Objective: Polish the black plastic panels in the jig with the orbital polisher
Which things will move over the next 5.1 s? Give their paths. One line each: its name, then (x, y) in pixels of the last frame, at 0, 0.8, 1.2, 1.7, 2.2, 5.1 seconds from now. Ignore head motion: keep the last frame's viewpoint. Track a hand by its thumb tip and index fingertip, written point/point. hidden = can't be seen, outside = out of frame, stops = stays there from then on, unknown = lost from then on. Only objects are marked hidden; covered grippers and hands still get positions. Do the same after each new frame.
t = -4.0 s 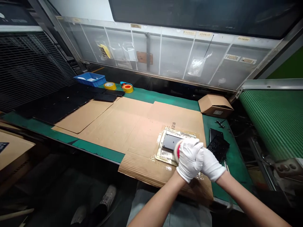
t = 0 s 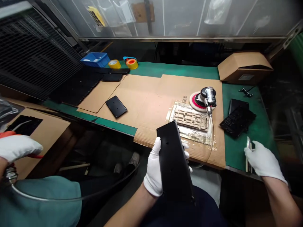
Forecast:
orbital polisher with red and white pad: (204, 100) (204, 100) (204, 100) (204, 100) (204, 100) (181, 118)
black plastic panel: (174, 163) (174, 208) (174, 209) (174, 209) (167, 146) (183, 127)
utility knife: (249, 154) (200, 219) (199, 224) outside (267, 157) hidden
left hand: (161, 138)/(185, 146) (178, 193)/(183, 188) (176, 193)/(181, 190) (176, 194)/(179, 188) (163, 142)/(163, 134) unknown
right hand: (245, 146)/(245, 142) (199, 221)/(192, 197) (202, 226)/(191, 203) outside/(190, 217) (258, 155)/(259, 150) (178, 113)/(181, 107)

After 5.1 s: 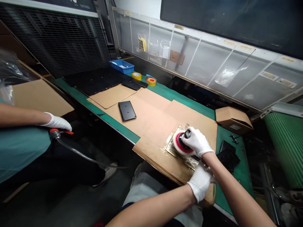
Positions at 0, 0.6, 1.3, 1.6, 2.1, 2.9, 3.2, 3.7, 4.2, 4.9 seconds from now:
orbital polisher with red and white pad: (185, 141) (181, 139) (187, 136) (188, 136) (181, 139) (189, 136) (191, 136) (184, 140) (186, 138) (193, 143)
right hand: (184, 136)/(187, 132) (180, 132)/(183, 128) (186, 133)/(187, 130) (187, 132)/(189, 130) (183, 132)/(183, 130) (189, 132)/(190, 131) (190, 133)/(191, 132) (187, 132)/(187, 132) (186, 133)/(187, 132) (193, 138)/(195, 137)

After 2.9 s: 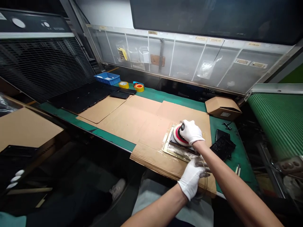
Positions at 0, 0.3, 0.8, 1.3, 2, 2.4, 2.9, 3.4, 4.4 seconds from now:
orbital polisher with red and white pad: (182, 133) (184, 133) (178, 139) (180, 136) (188, 140) (192, 147) (190, 143) (171, 134) (199, 136)
left hand: (211, 171)/(206, 160) (213, 172)/(208, 163) (213, 168)/(208, 157) (211, 168)/(207, 159) (205, 169)/(203, 160) (147, 146)/(148, 141) (148, 142)/(149, 137) stops
right hand: (181, 130)/(183, 129) (182, 130)/(183, 129) (179, 130)/(180, 130) (178, 131)/(180, 130) (186, 134)/(188, 133) (191, 143)/(191, 138) (188, 140)/(188, 137) (170, 131)/(170, 129) (195, 132)/(196, 129)

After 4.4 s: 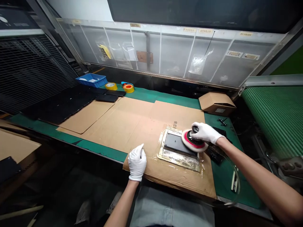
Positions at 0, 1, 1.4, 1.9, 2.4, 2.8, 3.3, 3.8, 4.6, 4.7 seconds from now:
orbital polisher with red and white pad: (195, 138) (177, 134) (186, 135) (174, 134) (170, 134) (179, 136) (173, 144) (174, 147) (177, 142) (175, 149)
right hand: (191, 133)/(191, 130) (175, 131)/(176, 125) (183, 132)/(183, 126) (172, 131)/(172, 125) (168, 131)/(169, 126) (177, 131)/(178, 127) (172, 139)/(172, 134) (173, 143)/(173, 137) (175, 143)/(175, 137) (176, 144)/(174, 138)

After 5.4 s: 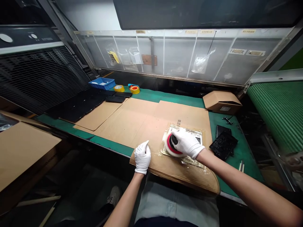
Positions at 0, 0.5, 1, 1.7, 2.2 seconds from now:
orbital polisher with red and white pad: (175, 143) (179, 138) (183, 145) (181, 143) (199, 141)
right hand: (176, 138)/(175, 133) (178, 137)/(178, 134) (183, 141)/(182, 135) (181, 138)/(181, 134) (198, 142)/(197, 136)

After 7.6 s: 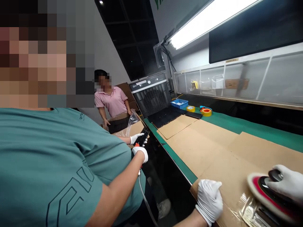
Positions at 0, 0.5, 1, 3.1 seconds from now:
orbital polisher with red and white pad: hidden hidden (277, 226) outside
black plastic panel: (278, 205) (278, 205) (278, 205) outside
left hand: (218, 192)/(221, 185) (219, 187)/(218, 180) (215, 184)/(219, 178) unknown

